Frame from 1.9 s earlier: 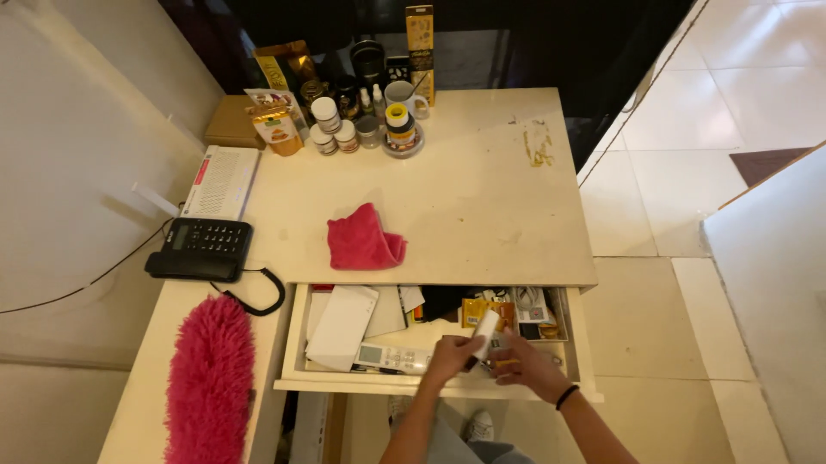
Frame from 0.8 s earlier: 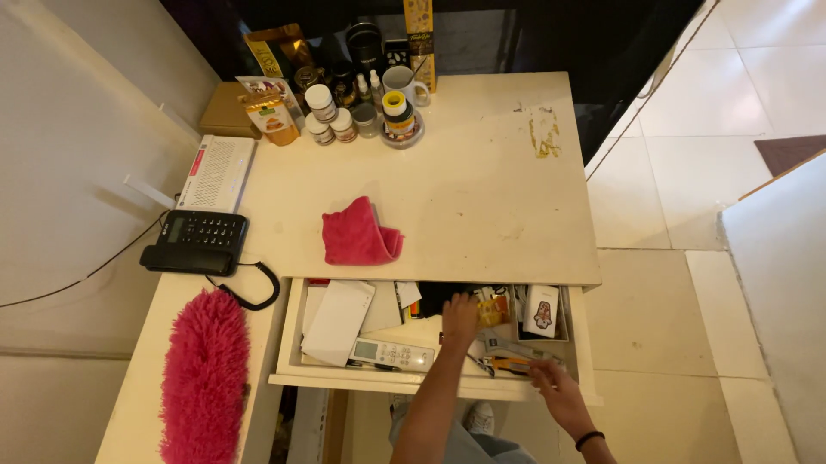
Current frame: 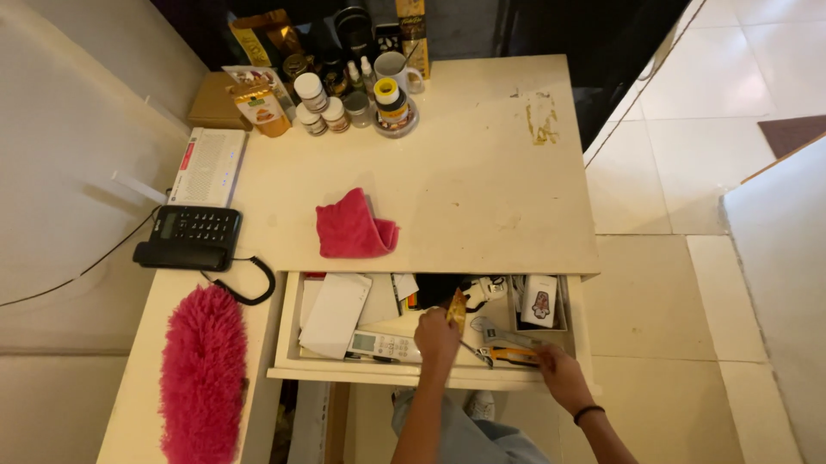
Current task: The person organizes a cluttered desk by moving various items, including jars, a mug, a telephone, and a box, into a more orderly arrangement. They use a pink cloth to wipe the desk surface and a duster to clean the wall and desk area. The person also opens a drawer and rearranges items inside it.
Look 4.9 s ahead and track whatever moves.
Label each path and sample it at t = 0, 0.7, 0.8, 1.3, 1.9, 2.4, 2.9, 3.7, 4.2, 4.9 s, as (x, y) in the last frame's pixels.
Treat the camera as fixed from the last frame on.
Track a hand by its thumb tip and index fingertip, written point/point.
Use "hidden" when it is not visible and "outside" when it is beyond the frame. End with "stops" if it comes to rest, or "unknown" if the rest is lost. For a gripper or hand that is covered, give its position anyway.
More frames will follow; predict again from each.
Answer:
yellow foil sachet: (456, 312) (380, 370) (373, 369) (341, 372) (378, 338) (355, 403) (352, 397) stops
black fabric pouch: (438, 289) (438, 289) (438, 289) (438, 289) (438, 289) (442, 294) (447, 304) (443, 291) (452, 291) (449, 305)
thin screwdriver: (476, 352) (460, 354) (457, 353) hidden hidden hidden hidden hidden hidden hidden
left hand: (452, 321)/(446, 321) (376, 377)/(371, 375) (370, 379)/(364, 377) (342, 379)/(334, 380) (377, 349)/(377, 345) (358, 409)/(355, 403) (353, 405)/(349, 397) (351, 407)/(347, 399) (353, 405)/(349, 399) (357, 402)/(354, 398)
right hand: (542, 358)/(537, 350) (490, 353)/(495, 333) (474, 356)/(478, 335) (480, 336)/(484, 327) (468, 316)/(467, 312) (451, 298)/(449, 300) (440, 328)/(449, 321) (449, 291)/(473, 276) (471, 283)/(487, 276) (462, 308)/(482, 281)

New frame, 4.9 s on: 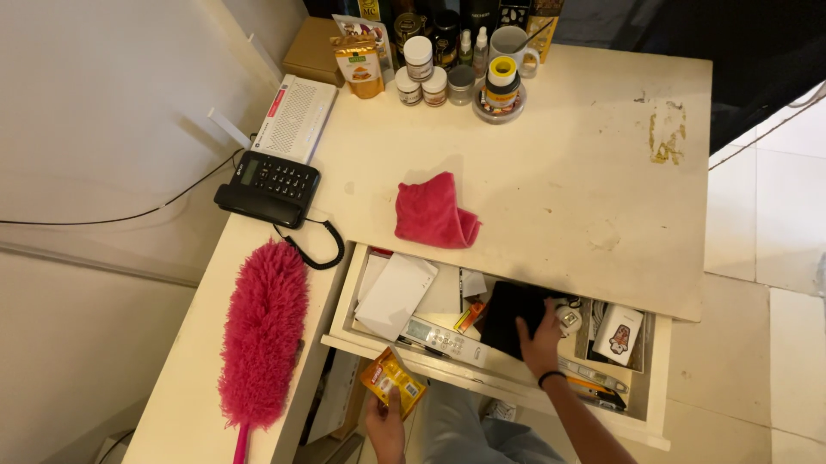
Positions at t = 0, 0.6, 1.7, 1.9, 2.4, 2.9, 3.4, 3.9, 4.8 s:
yellow foil sachet: (392, 382) (414, 348) (380, 379) (382, 374) (405, 375) (424, 372) (415, 381) (420, 378) (390, 392)
black fabric pouch: (512, 317) (502, 302) stops
small flat brown case: hidden hidden (475, 298) (479, 304) (539, 341) (622, 366) (641, 348) (644, 340) (641, 351)
left hand: (393, 388)/(390, 382) (412, 359)/(410, 354) (379, 388)/(378, 383) (383, 383)/(381, 377) (405, 383)/(404, 379) (422, 380)/(421, 376) (415, 391)/(413, 385) (420, 387)/(419, 383) (390, 398)/(383, 386)
right hand: (519, 320)/(548, 296) (510, 334)/(490, 306) (462, 301)/(475, 291) (474, 311)/(484, 295) (541, 346)/(546, 327) (631, 361)/(643, 369) (636, 342)/(645, 363) (627, 346)/(650, 355) (474, 326)/(495, 311)

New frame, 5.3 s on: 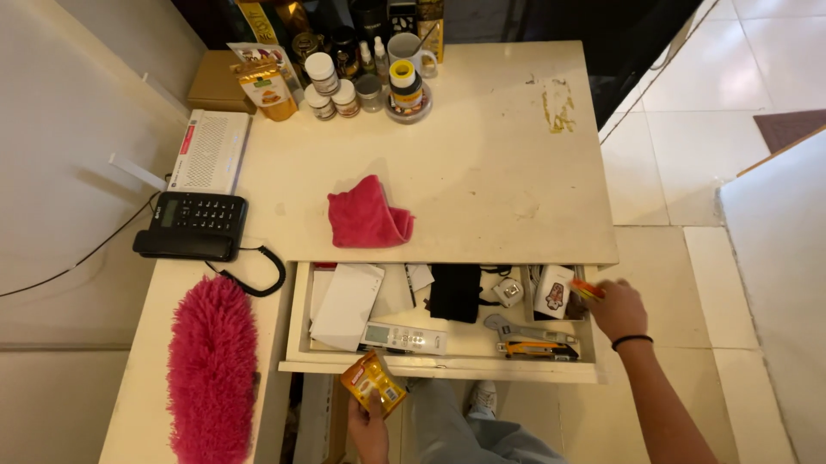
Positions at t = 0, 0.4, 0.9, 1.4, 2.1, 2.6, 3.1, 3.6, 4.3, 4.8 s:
yellow foil sachet: (373, 384) (382, 386) (379, 381) (374, 380) (370, 385) (372, 384) (383, 376) (391, 368) (499, 300) (498, 295)
small tape measure with black strap: (508, 291) (508, 291) (508, 291) (508, 291) (504, 286) (506, 293) (509, 301) (473, 337) stops
small orange and yellow pack: (585, 289) (539, 267) (530, 270) (530, 273) stops
left hand: (373, 394)/(369, 385) (382, 394)/(378, 388) (378, 391)/(377, 387) (374, 391)/(374, 387) (370, 394)/(371, 391) (372, 394)/(372, 391) (383, 383)/(383, 381) (390, 376)/(389, 371) (496, 301)/(489, 303) (463, 308)/(458, 284)
right hand: (586, 299)/(594, 295) (531, 286)/(538, 277) (524, 293)/(528, 274) (504, 304)/(502, 279) (510, 307)/(501, 279) (509, 286)/(502, 273) (492, 316)/(505, 288) (468, 344)/(471, 324) (512, 401)/(505, 382) (551, 379)/(547, 364)

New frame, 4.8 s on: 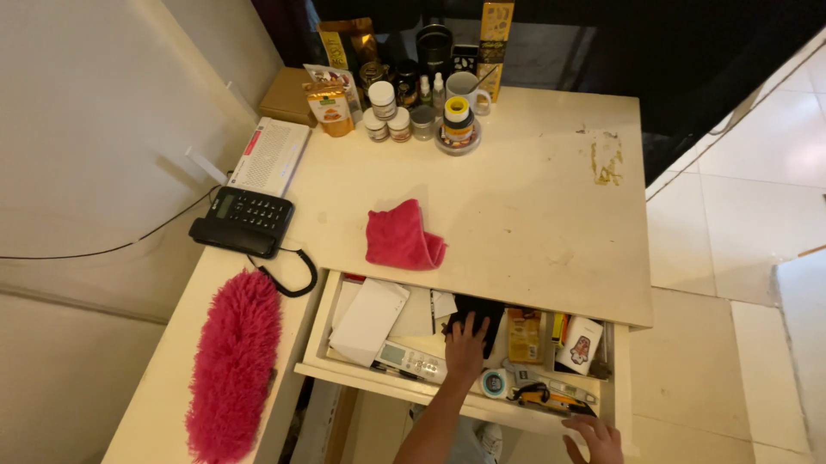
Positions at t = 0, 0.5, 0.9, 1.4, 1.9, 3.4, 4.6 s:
black fabric pouch: (475, 321) (467, 317) (467, 317) (467, 317) (467, 317) (467, 317) (458, 316)
white envelope: (369, 321) (371, 317) (372, 309) (415, 325) (411, 352) (410, 327) (410, 309)
white paper slip: (444, 304) (444, 304) (444, 304) (442, 303) hidden (444, 311) (430, 295)
left hand: (485, 344)/(484, 319) (373, 314)/(344, 298) (373, 303)/(363, 298) (404, 309)/(390, 300) (396, 356)/(393, 345) (392, 328)/(388, 313) (444, 317)/(420, 281)
right hand: (567, 435)/(565, 418) (517, 400)/(514, 389) (439, 322)/(446, 321) (439, 350)/(437, 334) unknown

